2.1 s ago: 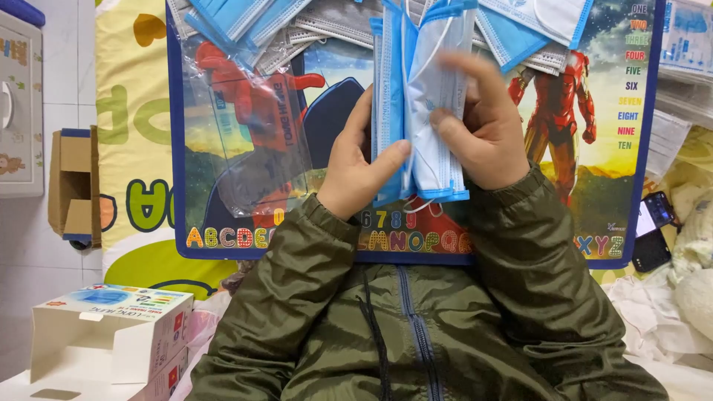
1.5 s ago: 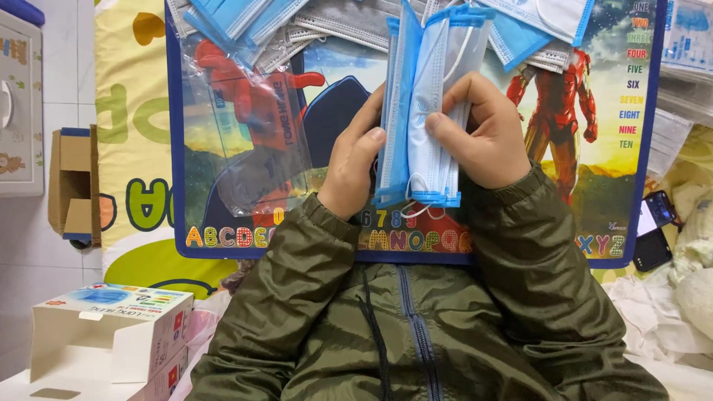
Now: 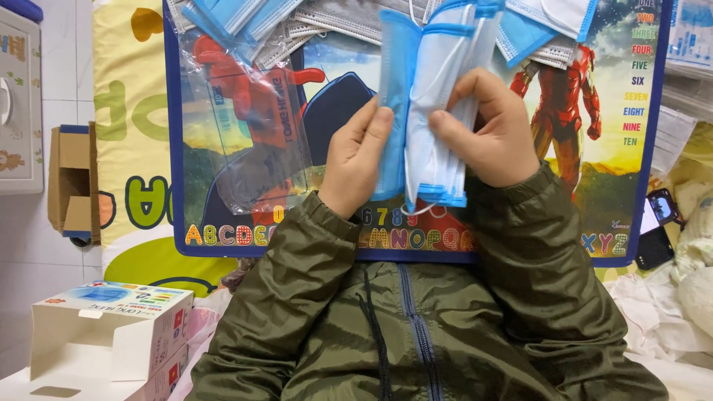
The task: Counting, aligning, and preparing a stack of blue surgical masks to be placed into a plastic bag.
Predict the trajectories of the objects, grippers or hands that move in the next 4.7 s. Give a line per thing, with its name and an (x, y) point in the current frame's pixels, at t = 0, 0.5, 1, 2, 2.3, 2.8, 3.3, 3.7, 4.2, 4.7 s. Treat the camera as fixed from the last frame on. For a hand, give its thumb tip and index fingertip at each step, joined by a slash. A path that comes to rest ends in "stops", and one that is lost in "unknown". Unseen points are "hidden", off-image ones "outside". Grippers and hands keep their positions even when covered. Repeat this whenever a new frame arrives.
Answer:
stack of blue surgical masks: (432, 106) (403, 103) (378, 97) (442, 142) (444, 138) (437, 145) (450, 141) (448, 111) (437, 117) (424, 141)
single blue surgical mask: (548, 11) (548, 11) (554, 8) (479, 105) (446, 149) hidden hidden hidden hidden hidden
left hand: (389, 120)/(393, 89) (385, 128)/(378, 85) (365, 115)/(356, 84) (401, 183)/(400, 146) (363, 135)/(342, 89) (400, 142)/(351, 82) (409, 154)/(407, 116) (410, 141)/(362, 57) (379, 125)/(371, 88) (363, 125)/(355, 108)
right hand: (440, 122)/(451, 107) (392, 162)/(391, 102) (580, 11)/outside unknown

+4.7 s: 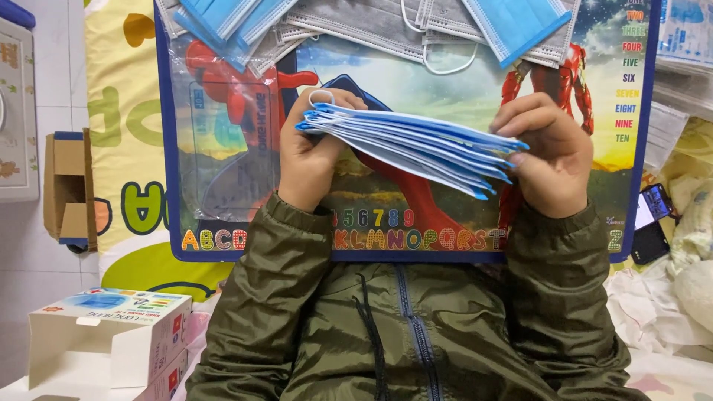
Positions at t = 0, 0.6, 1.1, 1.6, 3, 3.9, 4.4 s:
stack of blue surgical masks: (414, 143) (412, 163) (414, 147) (411, 134) (395, 130) (407, 148) (412, 135)
left hand: (353, 128)/(344, 111) (356, 143)/(358, 127) (354, 138)/(352, 120) (353, 127)/(341, 105) (329, 117)/(317, 104) (342, 121)/(338, 111) (354, 125)/(345, 102)
right hand: (515, 163)/(511, 134) (500, 131)/(509, 121) (470, 158)/(498, 90) (510, 130)/(522, 110) (499, 158)/(496, 137) (516, 149)/(518, 139) (490, 144)/(482, 140)

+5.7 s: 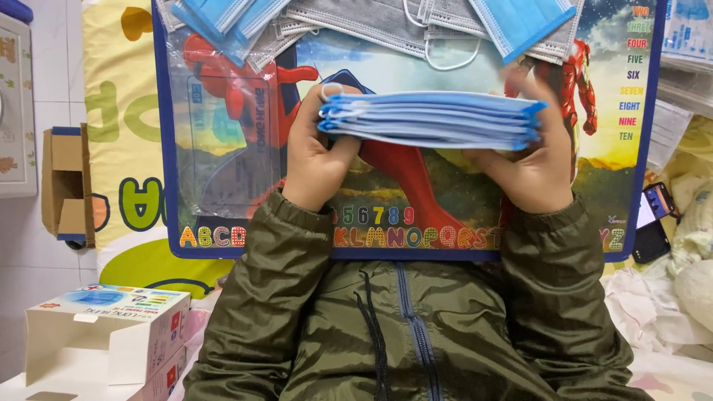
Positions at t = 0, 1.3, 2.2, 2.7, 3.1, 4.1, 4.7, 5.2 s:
stack of blue surgical masks: (430, 121) (484, 92) (487, 104) (484, 108) (484, 109) (487, 112) (486, 106) (487, 104)
left hand: (361, 129)/(348, 90) (385, 145)/(383, 121) (409, 177)/(406, 151) (410, 160)/(384, 103) (412, 164)/(394, 111) (422, 168)/(444, 132) (399, 140)/(404, 115) (392, 143)/(389, 118)
right hand: (463, 157)/(514, 73) (533, 121)/(549, 89) (536, 118)/(550, 86) (537, 114)/(551, 88) (536, 112)/(549, 89) (534, 112)/(545, 89) (531, 118)/(546, 88) (531, 122)/(545, 86)

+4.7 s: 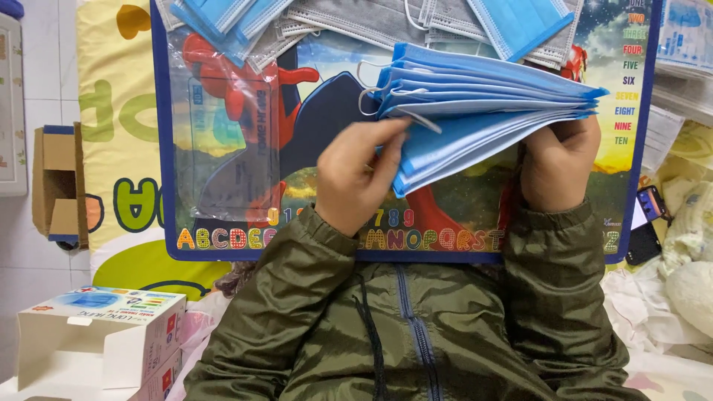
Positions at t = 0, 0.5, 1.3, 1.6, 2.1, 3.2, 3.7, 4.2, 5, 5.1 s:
stack of blue surgical masks: (485, 109) (485, 107) (483, 113) (482, 114) (484, 117) (485, 123) (485, 122) (483, 124) (486, 116) (485, 116)
left hand: (399, 141)/(404, 117) (392, 145)/(390, 120) (413, 152)/(378, 96) (409, 155)/(383, 114) (414, 156)/(400, 122) (413, 179)/(414, 159) (428, 150)/(371, 101) (419, 146)/(368, 116) (407, 112)/(418, 97) (400, 111)/(407, 96)

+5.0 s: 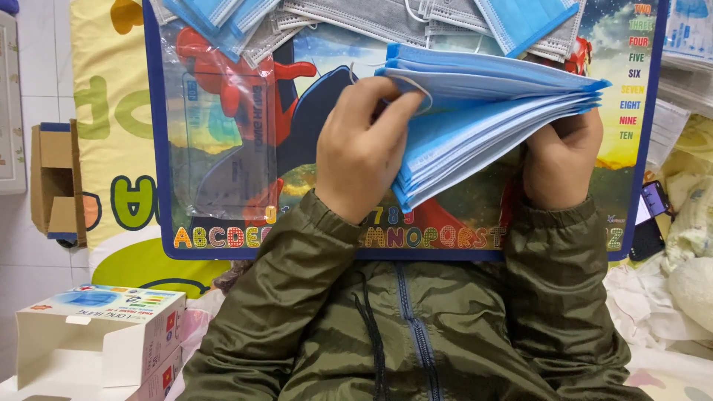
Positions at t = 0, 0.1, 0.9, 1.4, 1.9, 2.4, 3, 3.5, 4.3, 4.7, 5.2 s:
stack of blue surgical masks: (488, 111) (488, 112) (488, 112) (488, 114) (488, 123) (490, 122) (487, 118) (486, 123) (478, 109) (455, 119) (458, 126)
left hand: (406, 108)/(418, 92) (400, 107)/(407, 91) (404, 155)/(405, 137) (408, 136)/(385, 93) (418, 143)/(361, 115) (416, 135)/(423, 112) (432, 107)/(376, 44) (437, 132)/(431, 104) (406, 143)/(402, 85) (408, 151)/(385, 81) (413, 150)/(393, 96)
right hand: (529, 118)/(545, 87) (529, 118)/(545, 88) (529, 119)/(543, 90) (529, 118)/(546, 87) (532, 118)/(547, 89) (530, 119)/(546, 88) (528, 121)/(545, 87) (524, 122)/(541, 89) (519, 139)/(532, 95) (482, 148)/(511, 100) (472, 159)/(489, 112)

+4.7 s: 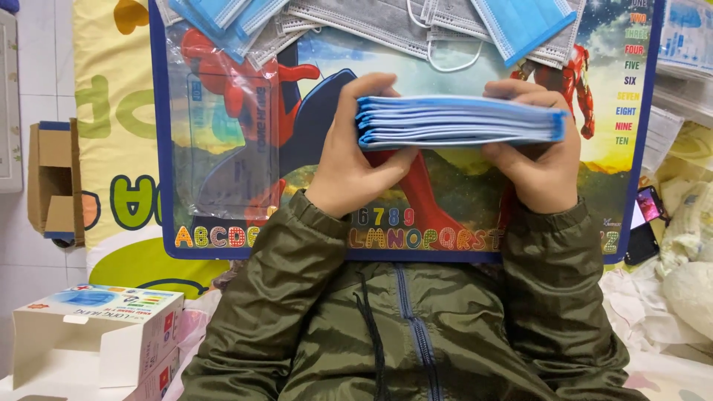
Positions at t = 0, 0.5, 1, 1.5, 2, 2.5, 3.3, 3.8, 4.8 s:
stack of blue surgical masks: (459, 123) (462, 130) (461, 124) (468, 131) (463, 154) (453, 134) (454, 141) (484, 104) (469, 122)
clear plastic bag: (227, 127) (227, 127) (227, 127) (227, 127) (227, 127) (227, 127) (268, 154) (281, 142) (301, 134)
left hand: (412, 153)/(392, 85) (417, 152)/(399, 99) (417, 157)/(411, 114) (416, 159)/(412, 126) (412, 173)/(422, 132) (322, 132)/(274, 77) (334, 150)/(317, 97) (349, 133)/(331, 84) (384, 135)/(361, 143)
right hand: (484, 152)/(513, 105) (474, 162)/(491, 117) (466, 161)/(522, 78) (496, 154)/(557, 76) (473, 176)/(470, 135) (477, 169)/(483, 135) (476, 174)/(480, 129) (512, 149)/(536, 100) (506, 149)/(494, 113)

